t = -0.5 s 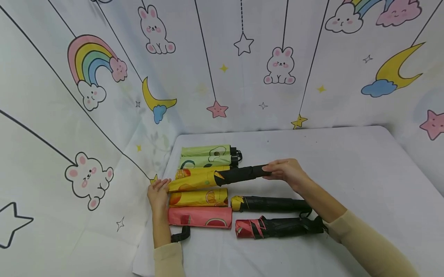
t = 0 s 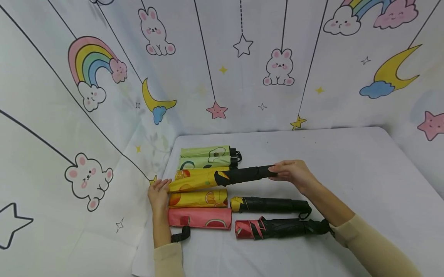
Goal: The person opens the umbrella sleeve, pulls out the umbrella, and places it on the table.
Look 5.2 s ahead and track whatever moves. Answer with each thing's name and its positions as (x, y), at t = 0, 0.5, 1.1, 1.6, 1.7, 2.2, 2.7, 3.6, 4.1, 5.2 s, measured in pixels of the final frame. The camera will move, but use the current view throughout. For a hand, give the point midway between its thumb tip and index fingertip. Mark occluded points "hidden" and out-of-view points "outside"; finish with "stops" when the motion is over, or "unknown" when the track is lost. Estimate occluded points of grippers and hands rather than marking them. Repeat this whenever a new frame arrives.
black and yellow folded umbrella: (243, 175) (247, 177) (255, 174) (263, 179) (264, 181) (268, 187) (269, 190) (262, 188) stops
left hand: (164, 183) (164, 184) (162, 185) (161, 185) (161, 185) (161, 186) (164, 186) (165, 181) (168, 173) (173, 170)
right hand: (273, 170) (280, 172) (293, 172) (299, 179) (300, 181) (300, 186) (299, 191) (292, 180) (273, 172) (247, 169)

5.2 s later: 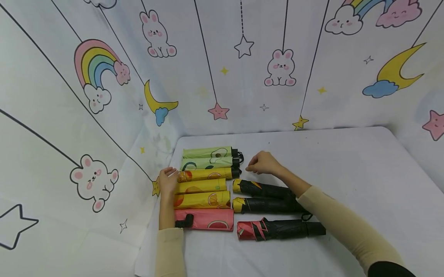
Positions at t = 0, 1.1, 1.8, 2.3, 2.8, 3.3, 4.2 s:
black and yellow folded umbrella: (236, 172) (235, 172) (233, 171) (229, 169) (228, 168) (229, 167) (232, 165)
right hand: (249, 169) (238, 173) (236, 172) (231, 167) (229, 167) (231, 165) (238, 162)

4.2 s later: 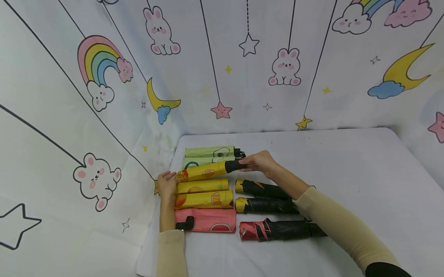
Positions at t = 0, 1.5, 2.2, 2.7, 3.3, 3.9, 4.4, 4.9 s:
black and yellow folded umbrella: (235, 165) (243, 166) (248, 166) (252, 167) (257, 166) (262, 167) (268, 169) (272, 173)
right hand: (242, 162) (257, 161) (266, 160) (274, 161) (281, 161) (290, 161) (300, 164) (304, 169)

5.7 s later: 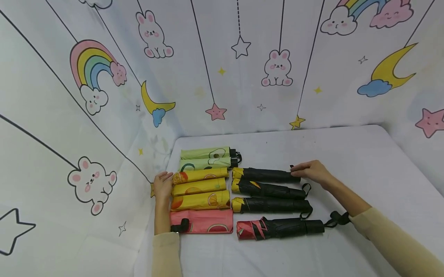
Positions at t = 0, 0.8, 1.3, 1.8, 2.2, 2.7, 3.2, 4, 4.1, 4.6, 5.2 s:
black and yellow folded umbrella: (266, 175) (253, 175) stops
left hand: (170, 175) (170, 169) (175, 161) (176, 160) (177, 162) (178, 164) stops
right hand: (294, 172) (276, 163) (260, 160) (250, 159) (244, 161) (238, 161) (235, 162) (232, 157) stops

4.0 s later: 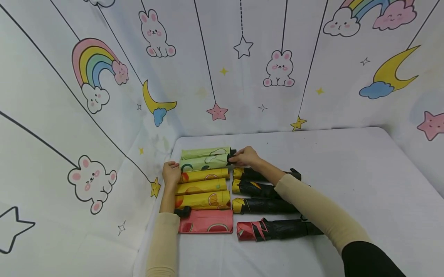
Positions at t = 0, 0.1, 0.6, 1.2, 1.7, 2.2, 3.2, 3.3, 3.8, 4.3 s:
right hand: (233, 158) (233, 157) (230, 156) (230, 157) (230, 157) (231, 156) (234, 155) (235, 155) (239, 154) (244, 152)

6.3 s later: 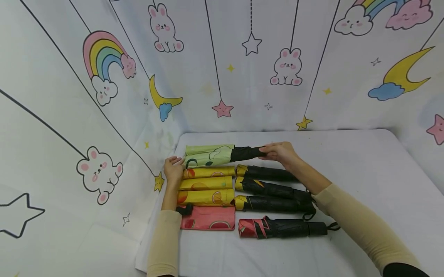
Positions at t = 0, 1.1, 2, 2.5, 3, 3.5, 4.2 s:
black and pink folded umbrella: (248, 153) (253, 153) (255, 152) (258, 151) (261, 153) (266, 157) (266, 161)
right hand: (263, 148) (269, 149) (278, 148) (285, 148) (292, 148) (298, 153) (295, 163)

